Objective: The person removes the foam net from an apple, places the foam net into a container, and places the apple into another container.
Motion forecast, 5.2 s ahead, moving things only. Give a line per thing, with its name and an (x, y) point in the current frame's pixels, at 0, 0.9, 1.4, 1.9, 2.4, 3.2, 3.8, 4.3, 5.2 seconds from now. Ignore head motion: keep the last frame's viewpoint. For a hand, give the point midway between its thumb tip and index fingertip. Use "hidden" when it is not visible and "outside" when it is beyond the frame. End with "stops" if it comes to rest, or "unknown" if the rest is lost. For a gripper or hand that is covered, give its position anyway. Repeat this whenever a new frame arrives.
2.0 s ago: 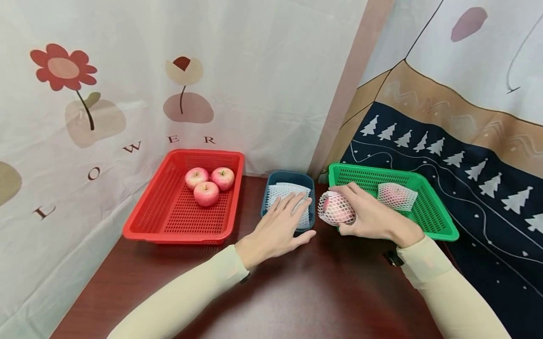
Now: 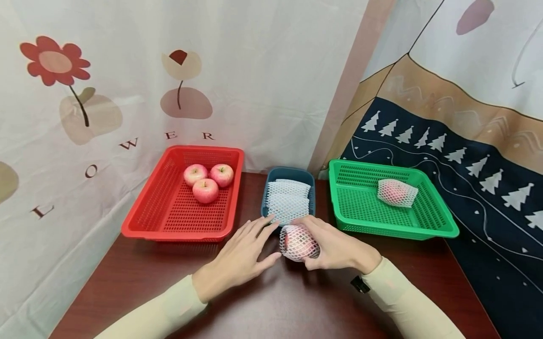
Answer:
red apple: (299, 242) (293, 249) (293, 249) (293, 249) (295, 250) (296, 239) (290, 236) (286, 235) (277, 231)
white foam net: (298, 242) (292, 249) (291, 249) (292, 249) (293, 250) (294, 239) (296, 235) (295, 235) (294, 230)
right hand: (290, 242) (284, 249) (284, 248) (284, 250) (286, 251) (283, 240) (280, 236) (279, 227) (278, 222)

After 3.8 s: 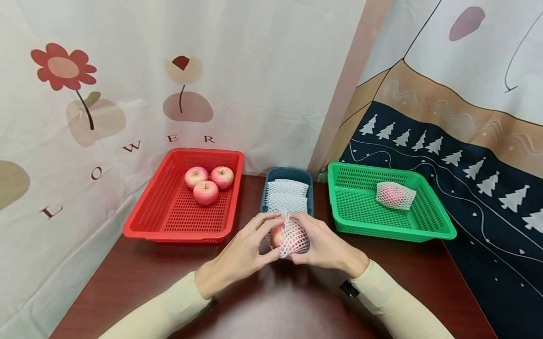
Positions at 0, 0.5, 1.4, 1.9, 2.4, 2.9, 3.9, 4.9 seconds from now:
red apple: (288, 236) (284, 235) (276, 231) (272, 227) (269, 225) (266, 220) (250, 210) (238, 206)
white foam net: (294, 235) (293, 235) (292, 230) (291, 222) (293, 219) (296, 219) (300, 197) (289, 178)
left hand: (277, 235) (280, 236) (275, 230) (270, 225) (270, 224) (265, 220) (251, 210) (238, 206)
right hand: (278, 236) (277, 228) (276, 223) (282, 220) (285, 216) (294, 217) (303, 196) (293, 176)

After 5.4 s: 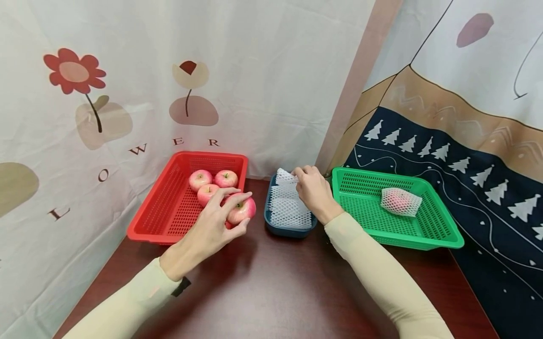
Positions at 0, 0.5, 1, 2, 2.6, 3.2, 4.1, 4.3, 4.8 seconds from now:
red apple: (241, 209) (241, 209) (241, 206) (233, 198) (223, 191) (215, 187) (193, 187) (190, 190) (184, 202)
white foam net: (288, 184) (288, 201) (287, 210) stops
left hand: (242, 209) (241, 209) (241, 206) (233, 198) (223, 190) (214, 185) (190, 186) (188, 189) (183, 199)
right hand: (288, 178) (282, 201) (278, 212) (288, 198) (300, 200) (316, 198) (339, 191) (343, 189) (351, 183)

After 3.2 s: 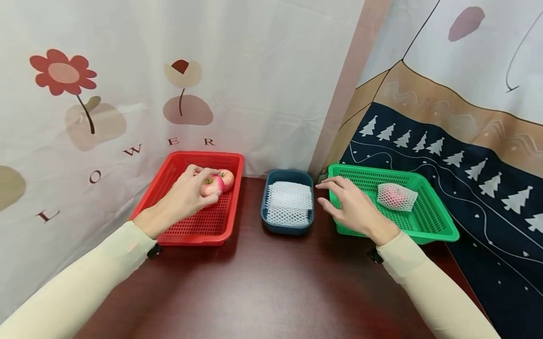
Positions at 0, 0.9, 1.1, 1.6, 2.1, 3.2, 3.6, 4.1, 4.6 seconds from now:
red apple: (210, 186) (189, 187) (186, 190) (180, 202) (180, 207) stops
left hand: (209, 184) (186, 185) (184, 189) (179, 199) (180, 203) (192, 189) (201, 185) (218, 187) (250, 192)
right hand: (312, 195) (335, 188) (338, 185) (347, 180) (354, 177) (373, 176) (380, 182) stops

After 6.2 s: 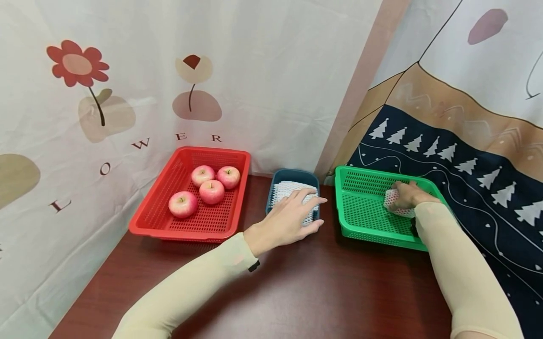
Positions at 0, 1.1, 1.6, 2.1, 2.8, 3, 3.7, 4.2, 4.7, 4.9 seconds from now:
red apple: (399, 202) (396, 204) (395, 205) (396, 204) (389, 196) (387, 195) (373, 193) (363, 197) (354, 200) (351, 201)
white foam net: (399, 203) (396, 206) (395, 207) (395, 206) (389, 199) (387, 198) (373, 194) (361, 197) (353, 200) (349, 201)
left hand: (317, 212) (340, 212) (339, 210) unknown
right hand: (386, 199) (387, 204) (387, 204) (386, 203) (384, 196) (381, 195) (364, 193) (351, 195) (343, 199) (339, 201)

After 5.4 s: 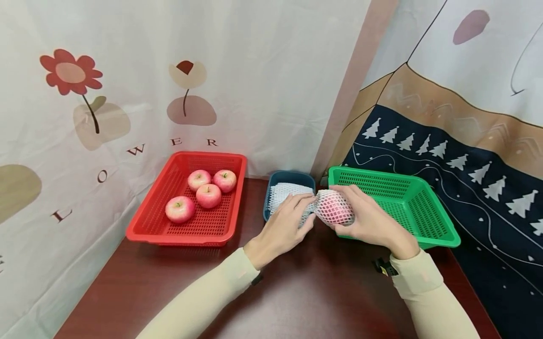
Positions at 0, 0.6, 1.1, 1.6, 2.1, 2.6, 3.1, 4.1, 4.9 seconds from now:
red apple: (336, 208) (317, 220) (308, 226) (297, 232) (291, 234) (288, 233) (284, 233) (277, 228) (265, 221)
white foam net: (331, 208) (312, 220) (306, 225) (301, 230) (299, 233) (296, 232) (297, 231) (298, 231) (307, 219)
left hand: (310, 208) (293, 212) (285, 220) (285, 228) (286, 234) (282, 234) (281, 234) (275, 228) (262, 222)
right hand: (324, 207) (304, 219) (297, 223) (288, 228) (285, 229) (284, 228) (282, 231) (290, 227) (305, 217)

